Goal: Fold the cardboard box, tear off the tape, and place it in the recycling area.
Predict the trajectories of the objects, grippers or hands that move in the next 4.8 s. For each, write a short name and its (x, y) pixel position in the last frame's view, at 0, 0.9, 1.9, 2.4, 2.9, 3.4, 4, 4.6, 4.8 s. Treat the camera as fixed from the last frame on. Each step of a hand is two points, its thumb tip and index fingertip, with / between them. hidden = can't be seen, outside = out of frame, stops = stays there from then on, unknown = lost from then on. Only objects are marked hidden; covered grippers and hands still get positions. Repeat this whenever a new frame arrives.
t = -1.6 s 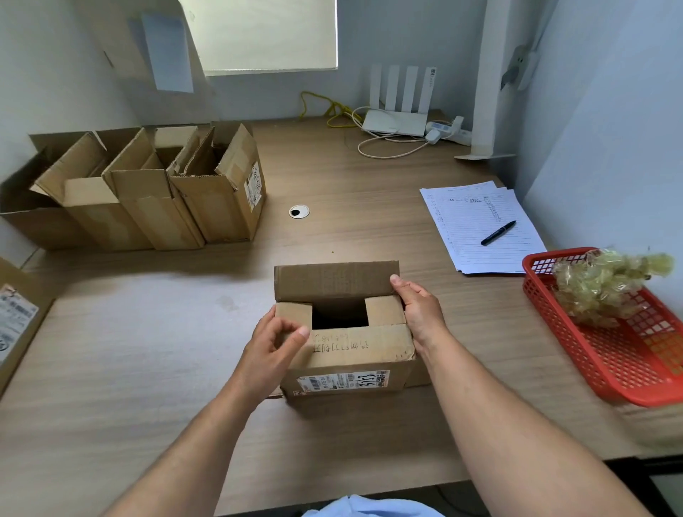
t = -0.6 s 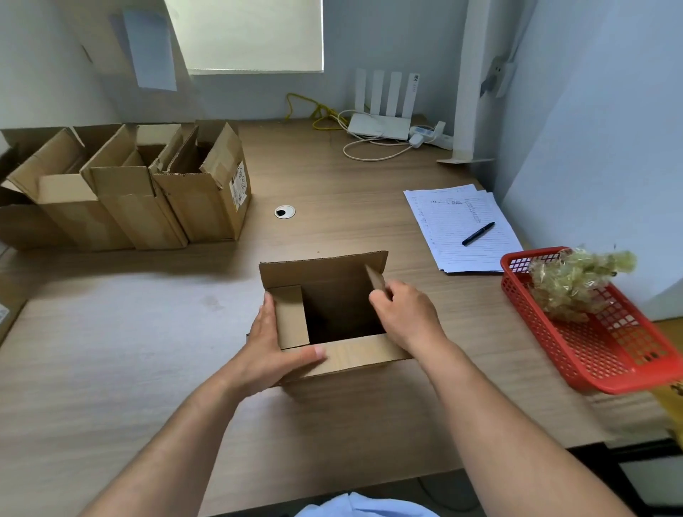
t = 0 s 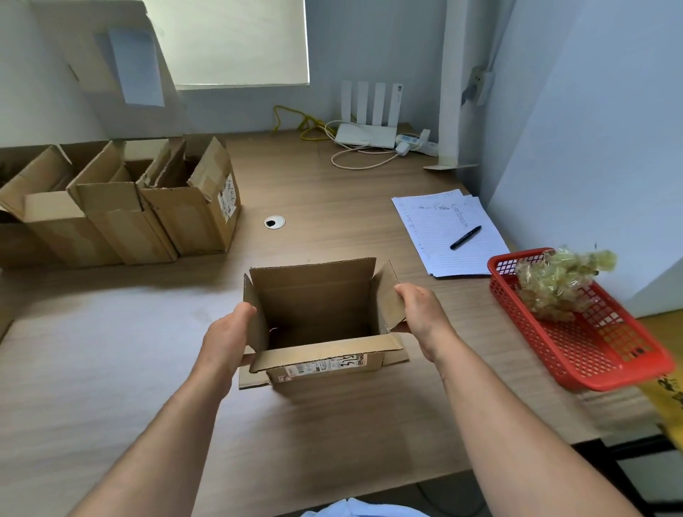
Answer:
cardboard box printed CPZZK: (322, 325) (325, 336) (283, 351) (284, 347) (271, 351) (293, 371) outside outside outside
left hand: (249, 307)/(262, 325) (254, 299)/(279, 328) (232, 368)/(210, 342) (287, 396)/(261, 352) (264, 395)/(213, 360) (265, 401)/(220, 383) (553, 496)/(495, 417) outside outside
right hand: (396, 287)/(402, 299) (395, 294)/(376, 311) (323, 362)/(330, 331) (295, 371)/(296, 339) (344, 359)/(387, 346) (369, 392)/(391, 363) outside outside outside

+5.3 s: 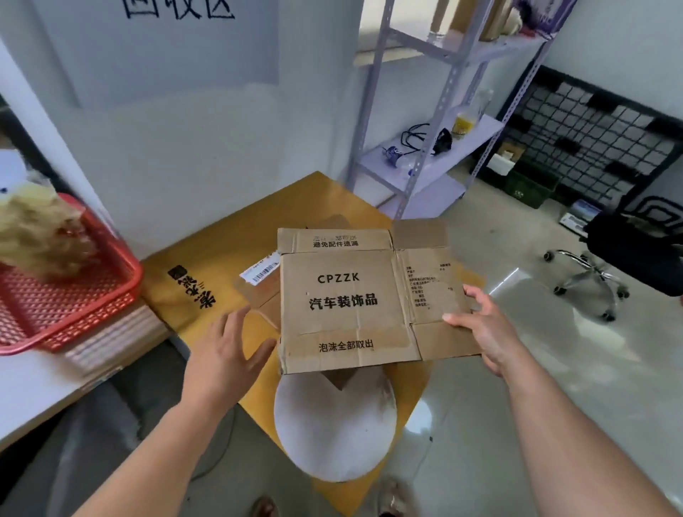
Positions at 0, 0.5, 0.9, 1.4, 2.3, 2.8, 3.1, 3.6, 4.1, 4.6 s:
cardboard box printed CPZZK: (371, 296) (373, 265) (366, 280) (365, 283) (372, 294) (297, 356) hidden hidden hidden hidden
left hand: (272, 341)/(246, 305) (337, 322)/(285, 297) (346, 338)/(312, 312) (350, 345)/(316, 317) (262, 375)/(214, 348) outside unknown
right hand: (441, 317)/(453, 287) (397, 264)/(393, 242) (384, 275)/(378, 253) (352, 303)/(340, 273) (280, 331)/(267, 311) outside outside unknown

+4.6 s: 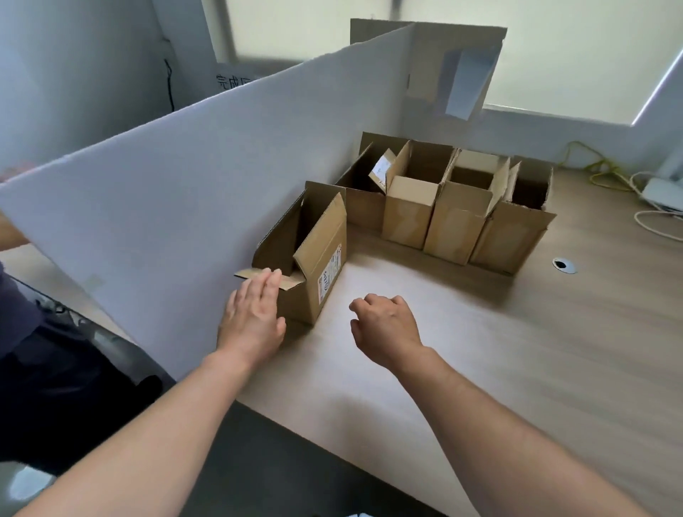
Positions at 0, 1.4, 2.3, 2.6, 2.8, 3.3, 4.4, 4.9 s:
cardboard box with white shipping label: (304, 256) (477, 333) (509, 327) (491, 310) (466, 290) (453, 265) (455, 324) (454, 328)
strip of clear packing tape: hidden hidden hidden hidden hidden (581, 249) (562, 331) (562, 331)
left hand: (278, 311)/(271, 266) (434, 253)/(409, 251) (444, 244)/(460, 291) (447, 225)/(466, 253) (480, 225)/(487, 222) (574, 244)/(566, 220) (543, 316)/(529, 293) (544, 324)/(538, 295)
right hand: (356, 313)/(354, 307) (615, 325)/(620, 339) (667, 292)/(601, 324) (639, 293)/(571, 324) (581, 319)/(527, 325) (513, 344)/(490, 336) (565, 302)/(549, 288) (552, 297)/(556, 298)

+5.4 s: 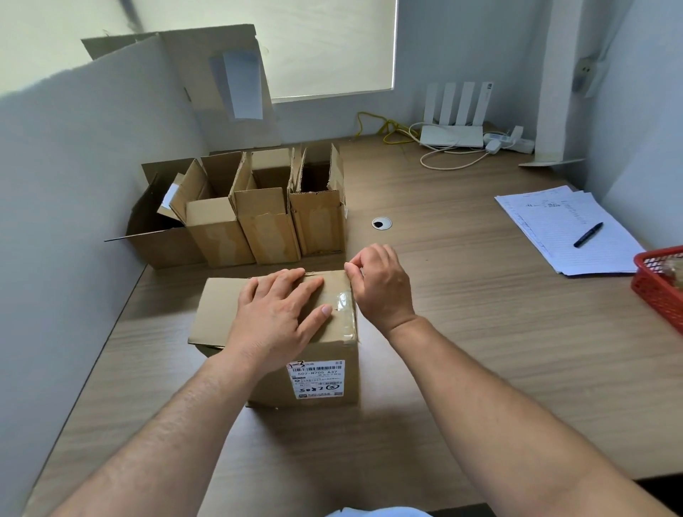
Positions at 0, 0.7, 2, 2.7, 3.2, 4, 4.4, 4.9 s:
cardboard box with white shipping label: (282, 339) (282, 337) (289, 323) (283, 319) (287, 319) stops
strip of clear packing tape: (347, 298) (347, 295) (340, 263) (335, 256) (332, 255) (334, 259) (337, 260) (340, 263)
left hand: (326, 302)/(321, 270) (322, 294)/(318, 266) (310, 252)/(302, 243) (324, 284)/(303, 238) (326, 288)/(302, 240) (330, 290)/(301, 241) (334, 291)/(301, 243) (337, 294)/(303, 246)
right hand: (353, 262)/(359, 269) (360, 275)/(357, 278) (345, 290)/(355, 280) (349, 274)/(354, 276) (342, 267)/(342, 274) (339, 277)/(340, 284) (354, 271)/(348, 273) (362, 287)/(359, 290)

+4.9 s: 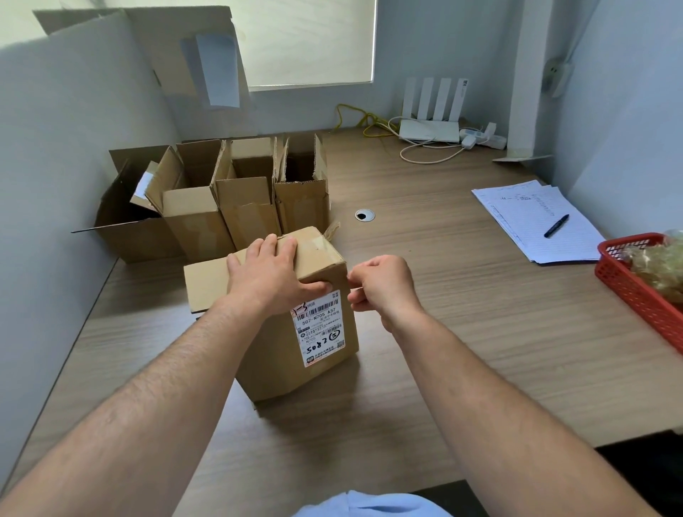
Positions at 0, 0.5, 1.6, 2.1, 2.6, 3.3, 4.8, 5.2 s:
strip of clear packing tape: (335, 250) (340, 264) (340, 264) (341, 266) (341, 269) (342, 275) (350, 269) (350, 276)
left hand: (329, 283)/(293, 236) (329, 301)/(297, 239) (328, 313)/(302, 244) (326, 316)/(301, 246) (327, 317)/(302, 246) (330, 317)/(302, 247) (325, 305)/(298, 241) (324, 303)/(295, 240)
right hand: (354, 275)/(352, 278) (345, 273)/(348, 283) (377, 238)/(375, 241) (348, 256)/(343, 255) (360, 263)/(350, 252) (343, 260)/(345, 273) (334, 267)/(357, 280) (347, 272)/(348, 286)

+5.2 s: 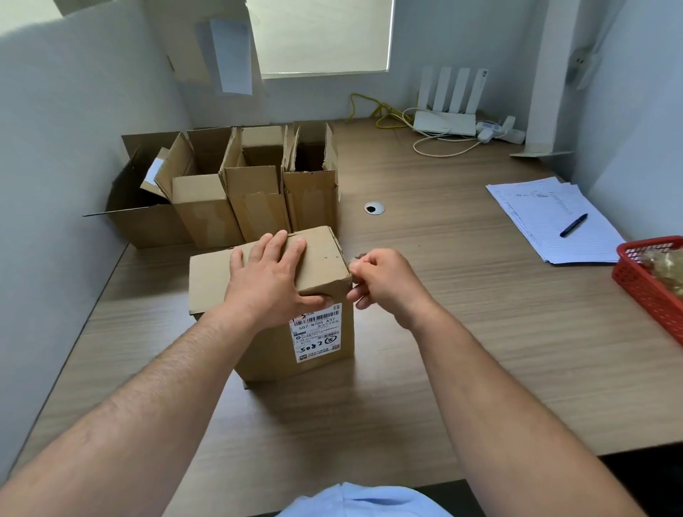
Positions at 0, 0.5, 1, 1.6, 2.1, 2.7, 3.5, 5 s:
cardboard box with white shipping label: (277, 306) (280, 304) (281, 307) (314, 287) (335, 301) (343, 307) (352, 303) (350, 305)
strip of clear packing tape: (354, 269) (358, 274) (358, 262) (322, 216) (290, 291) (290, 302) (342, 272) (343, 271)
left hand: (328, 295)/(301, 231) (331, 294)/(301, 231) (329, 297)/(303, 223) (321, 285)/(258, 189) (307, 342)/(268, 273) (301, 339)/(289, 298) (321, 322)/(303, 294) (323, 319)/(302, 289)
right hand: (353, 265)/(353, 279) (360, 267)/(362, 275) (356, 263)/(353, 269) (336, 218)/(339, 230) (303, 279)/(298, 284) (280, 313)/(290, 300) (351, 260)/(350, 265) (346, 269)/(352, 264)

